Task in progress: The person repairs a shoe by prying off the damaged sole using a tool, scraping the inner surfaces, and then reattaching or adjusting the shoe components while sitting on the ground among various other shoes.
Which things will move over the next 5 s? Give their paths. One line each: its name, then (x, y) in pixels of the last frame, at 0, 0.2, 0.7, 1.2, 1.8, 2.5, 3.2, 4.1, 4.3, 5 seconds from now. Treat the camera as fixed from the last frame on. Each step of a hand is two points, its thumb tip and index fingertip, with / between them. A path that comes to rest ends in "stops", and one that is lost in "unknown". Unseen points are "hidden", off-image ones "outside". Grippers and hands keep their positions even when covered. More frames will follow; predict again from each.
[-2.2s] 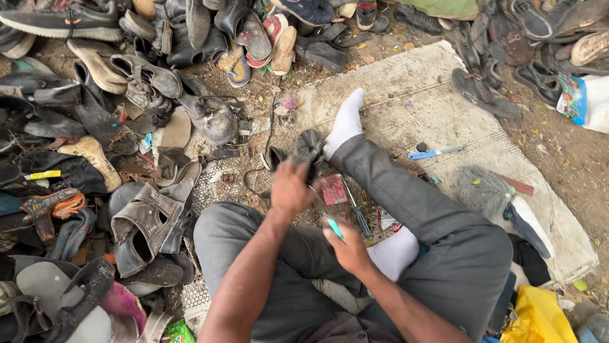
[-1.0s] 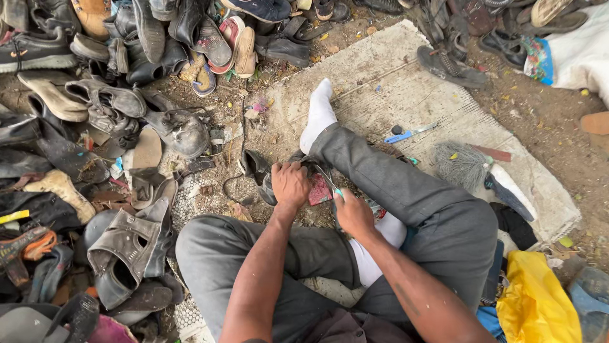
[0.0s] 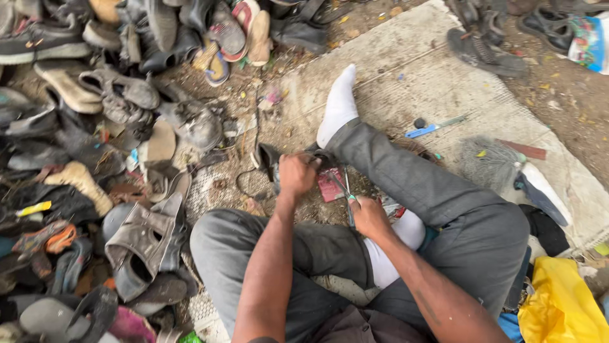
knife with teal handle: (346, 191) (336, 176) (330, 186) (318, 178) (304, 231) (380, 212) (359, 196) (349, 210) (355, 226) (342, 218)
worn black shoe: (314, 162) (314, 159) (319, 157) (315, 157) (312, 159) (342, 157) (342, 166) (342, 169) stops
left hand: (319, 159)/(314, 163) (316, 155)/(309, 161) (320, 157)/(317, 154) (315, 156)/(312, 153) (302, 151)/(305, 147) (344, 179)/(336, 170) (344, 177)/(341, 181) (344, 180)/(346, 177) (340, 175)/(342, 172) (331, 171)/(336, 169)
right hand: (349, 197)/(352, 200) (343, 187)/(343, 178) (330, 191)/(325, 183) (316, 187)/(318, 181) (318, 229)/(318, 219) (382, 229)/(382, 213) (362, 209)/(363, 196) (354, 222)/(356, 205) (355, 242)/(358, 224) (343, 227)/(341, 220)

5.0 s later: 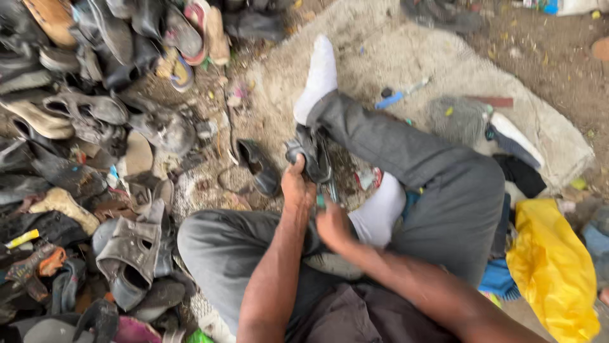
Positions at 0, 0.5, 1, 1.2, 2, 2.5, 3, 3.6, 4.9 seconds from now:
knife with teal handle: (320, 199) (325, 202) (340, 181) (327, 167) (320, 175) (319, 171) (318, 180) (313, 172) (308, 217)
worn black shoe: (310, 154) (321, 155) (307, 161) (294, 157) (291, 149) (288, 150) (289, 154) (296, 157) (287, 166)
left hand: (299, 155)/(304, 153) (307, 191)/(316, 175) (328, 171)/(326, 168) (316, 156)/(311, 155) (301, 142)/(295, 144) (294, 144)/(297, 146) (288, 152)/(288, 151) (301, 167)/(297, 165) (291, 166)/(285, 164)
right hand: (322, 207)/(319, 202) (324, 208)/(321, 198) (340, 184)/(340, 175) (329, 175)/(326, 167) (325, 186)/(322, 175) (325, 184)/(321, 175) (325, 193)/(324, 183) (313, 178)/(314, 173) (313, 225)/(312, 219)

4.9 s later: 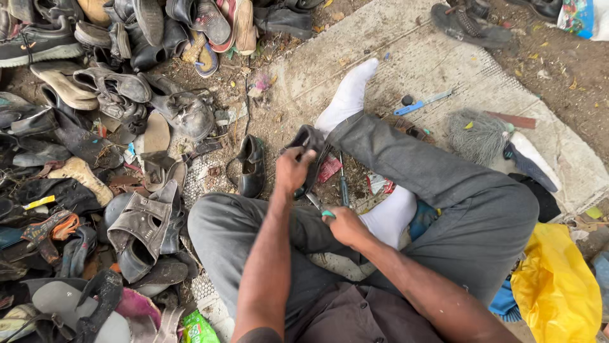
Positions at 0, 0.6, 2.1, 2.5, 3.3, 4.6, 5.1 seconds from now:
knife with teal handle: (321, 208) (353, 192) (337, 202) (340, 176) hidden (351, 180) (336, 213)
worn black shoe: (306, 154) (329, 158) (324, 157) (310, 158) (305, 162) (306, 155) (289, 159)
left hand: (311, 155)/(305, 152) (343, 173)/(337, 160) (330, 162)/(329, 158) (317, 168)/(303, 170) (311, 175)/(305, 180) (327, 169)/(306, 162) (307, 176)/(294, 178)
right hand: (324, 216)/(324, 210) (350, 198)/(348, 189) (336, 211)/(341, 203) (351, 189)/(349, 174) (335, 183)/(329, 176) (360, 194)/(357, 181) (341, 218)/(332, 203)

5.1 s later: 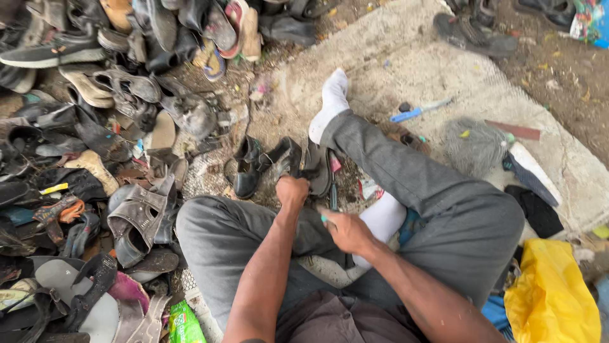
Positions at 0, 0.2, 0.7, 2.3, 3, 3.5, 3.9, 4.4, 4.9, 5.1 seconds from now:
knife with teal handle: (324, 216) (329, 211) (340, 186) (384, 153) (336, 173) (320, 173) (318, 178) (318, 181) (311, 184) (310, 178)
worn black shoe: (285, 162) (277, 158) (150, 172) hidden hidden hidden hidden hidden hidden hidden
black strap shoe: (246, 167) (246, 167) (246, 167) (271, 162) (298, 153) (300, 157) (299, 155) (303, 155) stops
left hand: (302, 179)/(290, 181) (286, 177)/(279, 177) (205, 199)/(205, 199) (269, 156)/(248, 152) (290, 165)/(286, 159) (296, 169)/(299, 165) (300, 167)/(299, 166) stops
right hand: (327, 221)/(320, 206) (331, 220)/(325, 205) (346, 199)/(347, 186) (371, 158)/(372, 167) (341, 186)/(340, 195) (328, 187)/(330, 176) (326, 196)/(327, 179) (322, 189)/(321, 183) (315, 193)/(310, 196) (309, 182)/(308, 191)

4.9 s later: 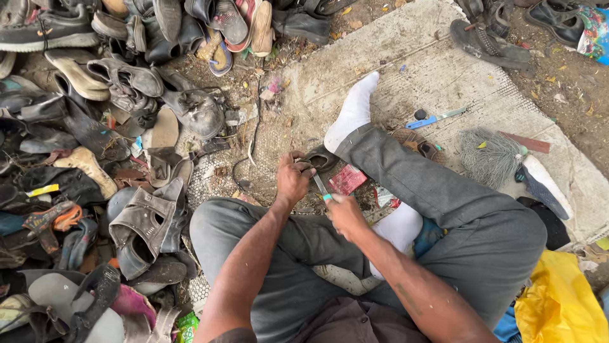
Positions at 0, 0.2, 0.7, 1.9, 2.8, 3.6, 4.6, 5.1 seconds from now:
knife with teal handle: (323, 190) (321, 184) (321, 195) (342, 222) (346, 220) (339, 205) (342, 178) (333, 191)
black strap shoe: (317, 162) (317, 163) (318, 165) (329, 178) (344, 171) (340, 160) (302, 169) (301, 166)
left hand: (313, 171)/(310, 166) (313, 172)/(310, 167) (315, 171)/(311, 167) (333, 176)/(336, 172) (343, 198)/(344, 189) (354, 188)/(349, 183) (328, 161)/(324, 156) (328, 156)/(323, 151)
right hand: (327, 199)/(322, 201) (320, 187)/(319, 197) (324, 201)/(325, 203) (340, 231)/(342, 228) (343, 230)/(339, 231) (335, 208)/(332, 209) (344, 187)/(345, 188) (334, 198)/(334, 200)

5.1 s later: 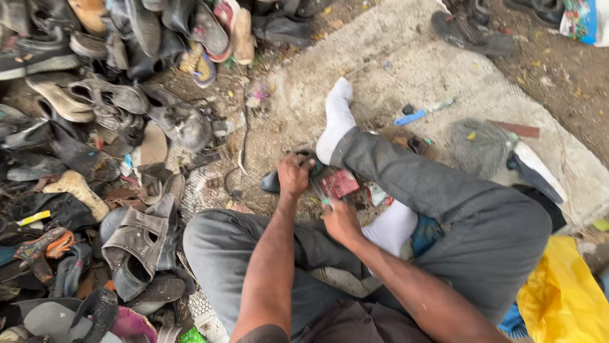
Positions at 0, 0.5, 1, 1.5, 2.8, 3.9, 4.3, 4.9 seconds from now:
knife with teal handle: (323, 196) (324, 179) (321, 183) (317, 198) (328, 196) (325, 219) (321, 222) (313, 225)
black strap shoe: (289, 173) (297, 160) (296, 158) (297, 162) (298, 170) (291, 179) stops
left hand: (314, 162)/(310, 157) (306, 168)/(298, 168) (304, 165)/(299, 165) (301, 163)/(297, 162) (309, 172)/(293, 176) (289, 172)/(284, 176) stops
right hand: (324, 203)/(325, 204) (329, 191)/(332, 191) (322, 192)/(324, 188) (320, 206)/(322, 206) (332, 203)/(333, 203) (328, 225)/(329, 221) (324, 229)/(325, 229) (314, 232)/(311, 233)

